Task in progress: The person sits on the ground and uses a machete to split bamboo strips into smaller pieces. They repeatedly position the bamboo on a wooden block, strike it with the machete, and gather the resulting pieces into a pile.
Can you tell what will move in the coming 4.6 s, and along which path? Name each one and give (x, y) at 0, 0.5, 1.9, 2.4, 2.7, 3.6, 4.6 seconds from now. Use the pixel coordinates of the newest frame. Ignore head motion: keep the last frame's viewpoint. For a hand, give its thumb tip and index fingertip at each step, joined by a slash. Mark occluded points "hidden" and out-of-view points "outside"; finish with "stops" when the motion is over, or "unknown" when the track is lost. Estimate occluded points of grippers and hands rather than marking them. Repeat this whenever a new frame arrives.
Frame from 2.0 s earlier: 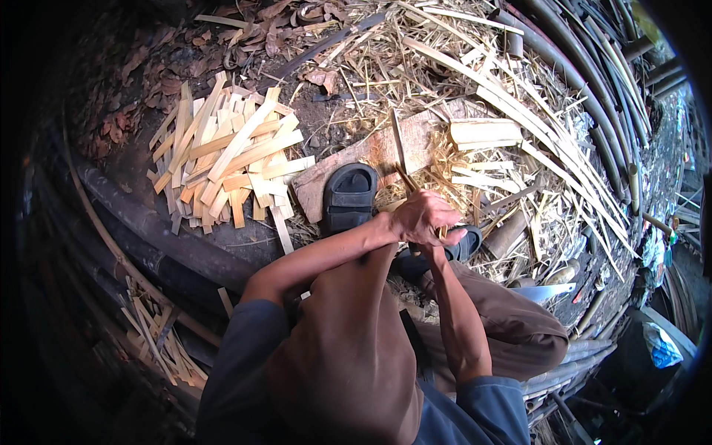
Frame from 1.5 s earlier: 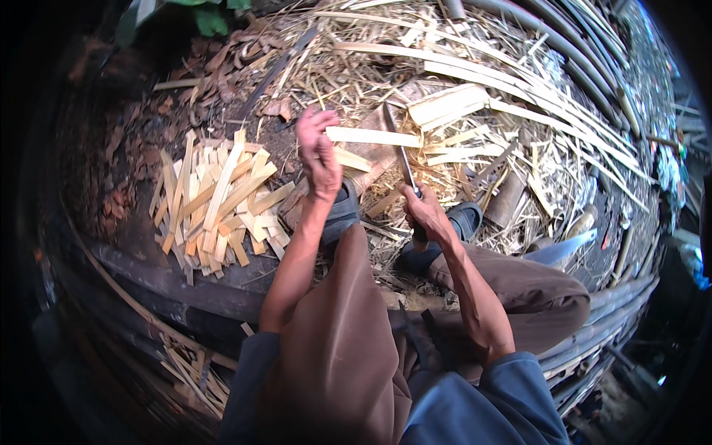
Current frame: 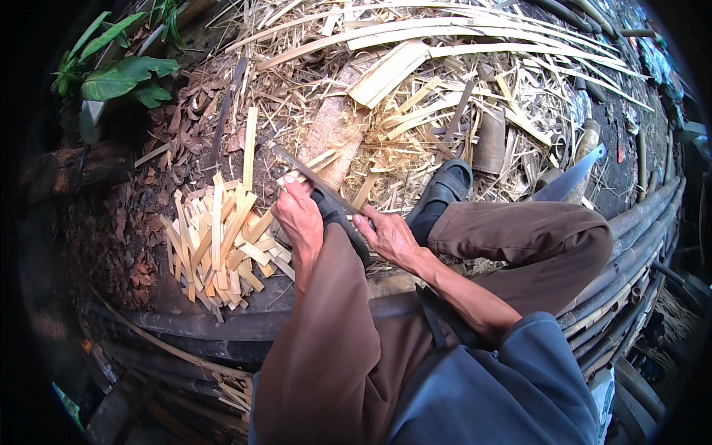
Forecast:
machete: (323, 186) (354, 175) (357, 168) (358, 171) (361, 173) (434, 120) (305, 107)
wide curved bamboo piece: (388, 73) (388, 73) (388, 73) (388, 73) (388, 73) (382, 52) (325, 144)
thin pale bamboo strip: (250, 148) (250, 148) (231, 154) (280, 175) hidden hidden hidden
pale split bamboo strip: (308, 168) (306, 169) (250, 219) stops
left hand: (288, 176)/(304, 183) (287, 180)/(304, 183) (251, 146)/(242, 141) (284, 169)/(276, 155) (221, 207)/(209, 199) (353, 86)/(359, 83) (335, 142)/(327, 138)
right hand: (359, 214)/(368, 219) (370, 204)/(377, 213) (379, 199)/(385, 213) (375, 200)/(381, 209) (376, 202)/(384, 212) (438, 162)/(438, 153) (348, 166)/(346, 157)

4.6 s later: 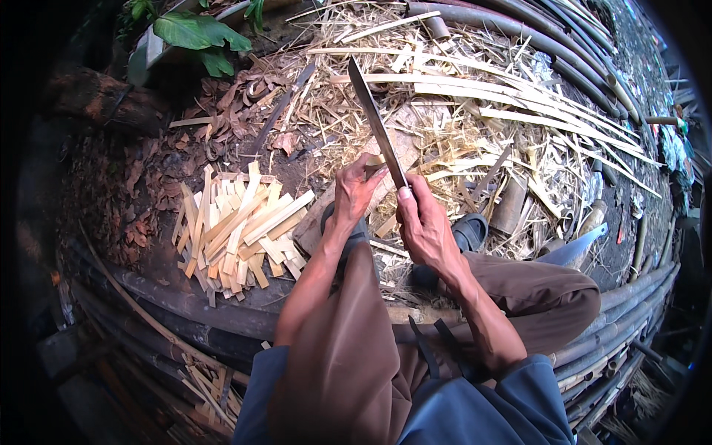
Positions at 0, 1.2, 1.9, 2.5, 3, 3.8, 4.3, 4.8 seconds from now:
machete: (379, 131) (363, 100) (448, 126) (351, 175) (438, 106) (322, 170) (346, 155) (438, 96)
wide curved bamboo piece: (374, 169) (380, 124) (427, 135) stops
bamboo slat with dark skin: hidden hidden (393, 143) (347, 175) (336, 214) (346, 230) (314, 190) (333, 222)
left hand: (385, 170)/(378, 164) (360, 214)/(341, 195) (395, 152)/(391, 155) (356, 207)/(353, 194) (343, 234)/(344, 238) (332, 211)/(357, 208) (307, 172)/(318, 171) (330, 228)/(343, 219)
right hand: (403, 193)/(399, 185) (398, 195)/(402, 175) (457, 178)/(461, 170) (405, 200)/(406, 185) (442, 142)/(448, 145) (386, 178)/(384, 169) (385, 188)/(394, 186) (445, 146)/(448, 140)

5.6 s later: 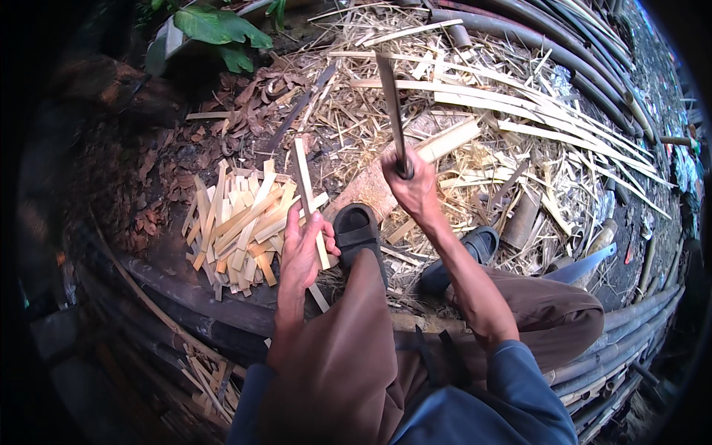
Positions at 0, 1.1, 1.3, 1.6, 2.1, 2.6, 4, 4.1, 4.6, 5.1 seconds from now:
machete: (394, 111) (352, 180) (362, 156) (350, 147) (355, 129) (351, 176) (430, 168) (428, 161) (407, 153) (409, 155)
bamboo slat with dark skin: (311, 204) (354, 182) (359, 188) (383, 204) (325, 170) (358, 194) (361, 171) (365, 170) (398, 189) (402, 189)
left hand: (324, 210)/(321, 198) (366, 227)/(357, 202) (370, 230)/(363, 202) (364, 233)/(377, 214) (329, 180)/(341, 175) (354, 206)/(365, 201) (367, 164)/(357, 147) (376, 167)/(367, 149) (408, 196)/(401, 188) (411, 199)/(408, 182)
right hand: (393, 163)/(399, 167) (412, 197)/(418, 194) (424, 172)/(427, 174) (409, 179)/(419, 158) (385, 183)/(388, 182) (411, 185)/(411, 177) (434, 220)/(441, 198) (430, 224)/(437, 188) (426, 207)/(409, 201) (428, 207)/(410, 213)

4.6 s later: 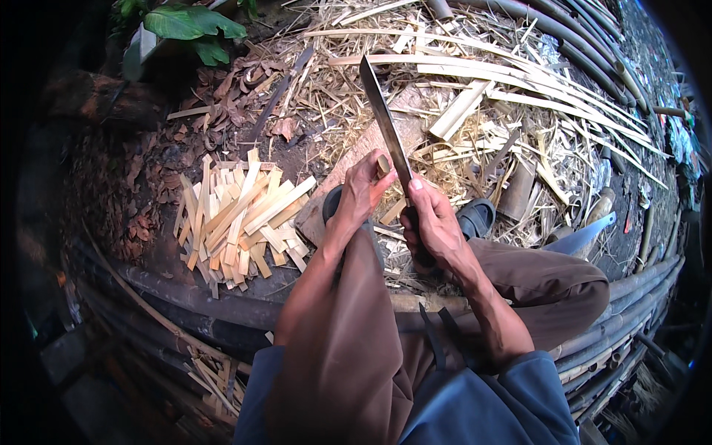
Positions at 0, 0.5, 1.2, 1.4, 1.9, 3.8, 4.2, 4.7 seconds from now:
machete: (387, 128) (389, 130) (382, 126) (381, 127) (376, 124) (379, 182) (364, 199) (392, 183)
bamboo slat with dark skin: (383, 167) (387, 166) (386, 165) (386, 164) (384, 164) (351, 181) (350, 173) (358, 165)
left hand: (394, 173)/(385, 165) (398, 176)/(393, 159) (395, 174)/(391, 158) (396, 173)/(391, 158) (393, 169)/(387, 156) (320, 178)/(327, 186) (317, 175)/(325, 179) (316, 159)/(343, 154)
right hand: (412, 182)/(394, 178) (415, 182)/(396, 190) (409, 183)/(394, 166) (407, 183)/(395, 161) (400, 190)/(393, 170) (387, 218)/(388, 235) (387, 220)/(388, 233) (406, 215)/(403, 234)

